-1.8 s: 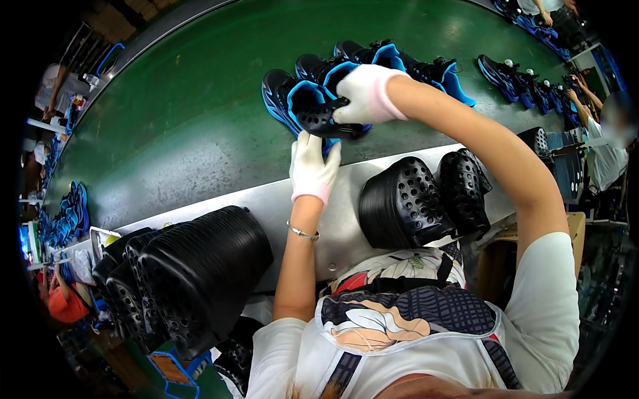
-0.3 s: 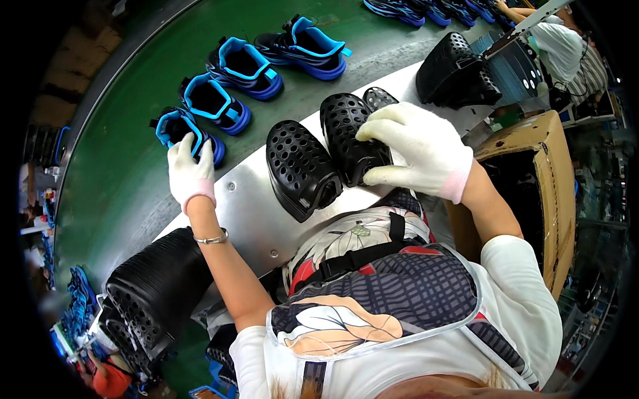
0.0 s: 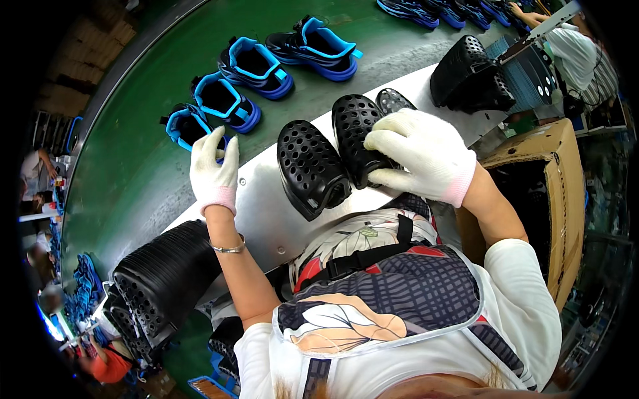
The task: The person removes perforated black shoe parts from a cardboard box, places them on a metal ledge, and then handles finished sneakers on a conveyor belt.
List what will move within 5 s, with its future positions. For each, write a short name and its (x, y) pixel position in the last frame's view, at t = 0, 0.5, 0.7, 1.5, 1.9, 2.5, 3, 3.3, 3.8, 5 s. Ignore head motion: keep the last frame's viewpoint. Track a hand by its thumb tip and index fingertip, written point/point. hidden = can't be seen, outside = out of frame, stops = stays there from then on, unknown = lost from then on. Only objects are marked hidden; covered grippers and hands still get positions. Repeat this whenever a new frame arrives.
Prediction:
black sneaker with blue lining: (226, 102) (226, 102) (226, 102) (203, 108) (202, 111) (204, 117) (191, 123) (178, 129) stops
black sneaker with blue lining: (257, 68) (257, 68) (257, 68) (257, 68) (257, 68) (257, 68) (257, 68) (257, 68) (257, 68) (226, 97)
perforated black shoe insert: (359, 132) (264, 139) (244, 139) (219, 103) hidden hidden hidden hidden hidden hidden
perforated black shoe insert: (313, 165) (313, 165) (313, 165) (313, 165) (313, 165) (313, 165) (308, 161) (315, 161) (244, 153) hidden
left hand: (234, 141)/(223, 131) (195, 132)/(254, 93) (197, 143)/(237, 104) (248, 123)/(235, 117) (252, 125)/(248, 129) (231, 120)/(227, 132) (226, 136)/(218, 132) (237, 133)/(248, 118) (201, 147)/(216, 120) (275, 115)/(265, 116)
right hand: (379, 170)/(377, 146) (311, 170)/(280, 127) (270, 165)/(253, 125) (217, 97)/(233, 85) (219, 116)/(219, 112) (260, 133)/(269, 120) (343, 187)/(338, 166) (346, 194)/(348, 165) (280, 170)/(279, 124) (231, 103)/(239, 96)

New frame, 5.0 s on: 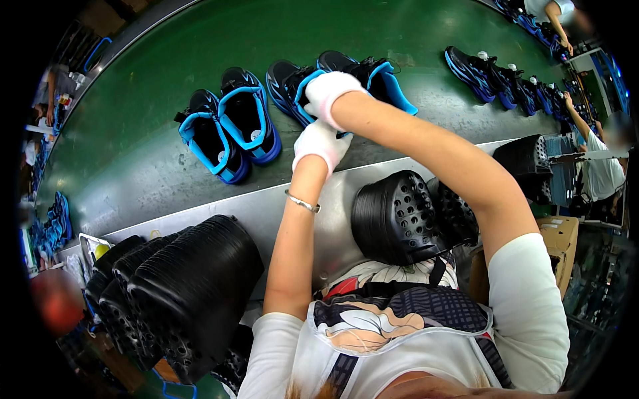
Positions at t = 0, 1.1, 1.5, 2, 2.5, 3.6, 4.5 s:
black sneaker with blue lining: (297, 92) (293, 93) (288, 107) (312, 108) (286, 121) stops
black sneaker with blue lining: (374, 82) (374, 82) (374, 82) (374, 82) (374, 82) (335, 84) (308, 82)
perforated black shoe insert: (454, 207) (454, 207) (454, 207) (484, 203) (465, 205) (382, 101) hidden
left hand: (348, 136)/(333, 131) (333, 97)/(314, 111) (303, 136)/(287, 113) (339, 141)/(330, 121) (423, 174)/(427, 137) (383, 134)/(372, 107) (362, 124)/(348, 124)
right hand: (310, 107)/(318, 100) (486, 193)/(484, 172) (490, 227)/(490, 210) (465, 229)/(477, 213) (493, 245)/(505, 221) (395, 99)/(413, 96) (334, 95)/(333, 94)

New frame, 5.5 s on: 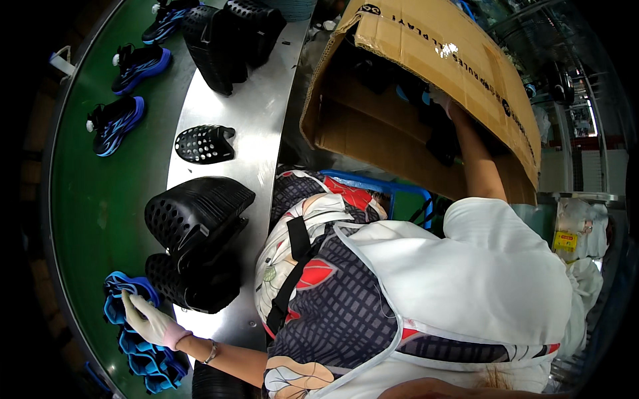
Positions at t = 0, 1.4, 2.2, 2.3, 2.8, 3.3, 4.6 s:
black sneaker with blue lining: (128, 297) (120, 331) stops
perforated black shoe insert: hidden (190, 303) (143, 277) (141, 276) (140, 295) (141, 298) (163, 330)
left hand: (130, 295)/(123, 290) (187, 326)/(155, 266) (134, 304)/(135, 263) (133, 306)/(136, 262) (135, 333)/(140, 280) (156, 328)/(135, 287) (135, 373)/(122, 338)
right hand: (431, 81)/(435, 85) (153, 271)/(122, 261) (170, 270)/(122, 217) (166, 275)/(120, 217) (153, 260)/(110, 237) (137, 258)/(103, 246) (226, 336)/(145, 314)

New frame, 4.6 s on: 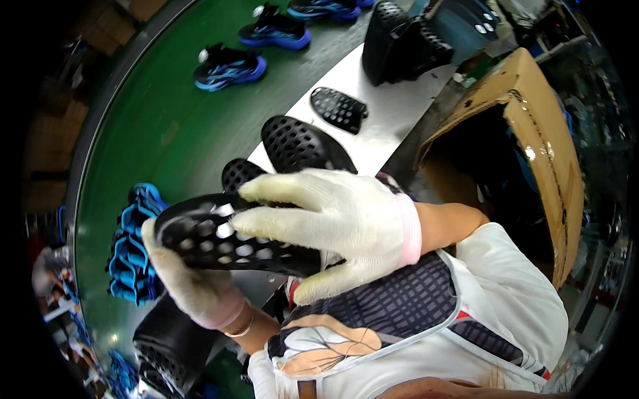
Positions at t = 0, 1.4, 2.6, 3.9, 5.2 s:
black and blue sneaker with white dial: (229, 69) (229, 69) (229, 69) (229, 69) (204, 105)
perforated black shoe insert: (235, 235) (230, 202) (240, 210) (262, 192) (278, 202)
left hand: (152, 258)/(162, 218) (209, 188)/(208, 164) (233, 158)/(247, 159) (238, 190)/(246, 172) (224, 100)/(219, 104)
right hand: (300, 274)/(244, 209) (277, 235)/(253, 176) (280, 230)/(265, 213) (309, 210)/(286, 185) (384, 121)/(376, 108)

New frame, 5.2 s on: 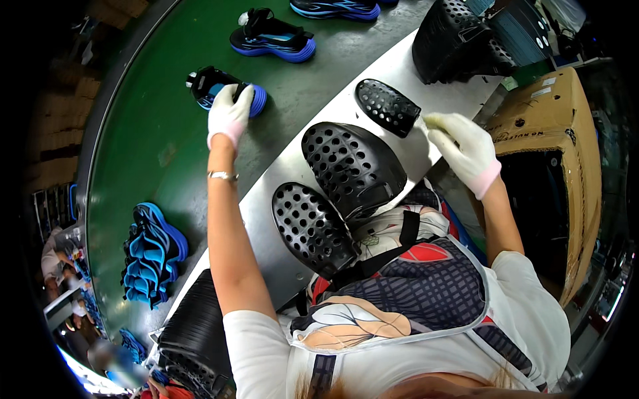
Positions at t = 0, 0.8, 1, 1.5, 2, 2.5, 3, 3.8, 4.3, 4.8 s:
black and blue sneaker with white dial: (225, 92) (226, 99) (240, 103) (240, 103) (239, 102) (235, 105) (221, 111) stops
stack of black shoe inserts: (442, 40) (442, 40) (442, 40) (442, 52) (445, 54) (451, 59) (450, 54) (420, 60) stops
perforated black shoe insert: hidden hidden (459, 19) (455, 25) (456, 27) (465, 33) (462, 27) (421, 39) (415, 37) (428, 42)
left hand: (248, 85)/(240, 88) (225, 96)/(226, 102) (258, 116)/(249, 107) (259, 132)/(245, 111) (257, 134)/(243, 113) (254, 136)/(239, 117) (247, 132)/(232, 116) (238, 132)/(225, 117) (238, 149)/(228, 136) (235, 150)/(227, 137)
right hand: (435, 135)/(427, 120) (432, 125)/(411, 102) (465, 60)/(460, 46) (462, 49)/(468, 25) (466, 58)/(468, 29) (464, 58)/(476, 33) (464, 21)/(476, 26) (435, 24)/(436, 11) (434, 61)/(421, 22) (450, 72)/(440, 32)

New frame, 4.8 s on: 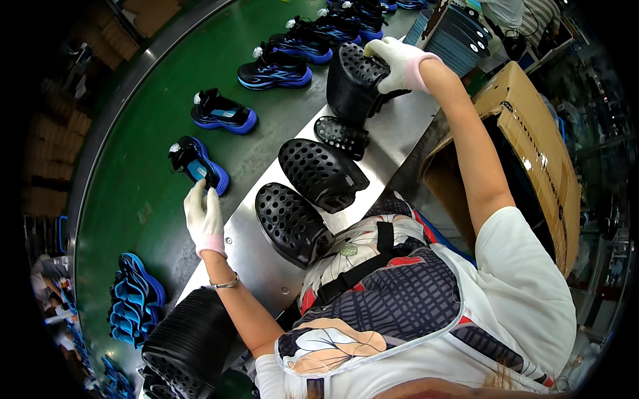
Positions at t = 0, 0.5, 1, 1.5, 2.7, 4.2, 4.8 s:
black and blue sneaker with white dial: (200, 166) (200, 166) (200, 166) (200, 166) (189, 178) (179, 196) (162, 204)
perforated black shoe insert: (361, 65) (381, 49) (215, 205) (203, 188) hidden hidden hidden
perforated black shoe insert: hidden hidden (371, 76) hidden hidden (425, 54) (230, 165)
left hand: (211, 191)/(204, 181) (203, 195)/(196, 186) (169, 199)/(186, 180) (188, 201)/(189, 193) (228, 180)/(223, 182) (199, 199)/(189, 192) (190, 174)/(225, 135)
right hand: (387, 86)/(371, 53) (399, 71)/(391, 35) (240, 212)/(227, 179) (215, 192)/(228, 172) (192, 177)/(192, 172) (438, 82)/(431, 69) (283, 172)/(264, 151)

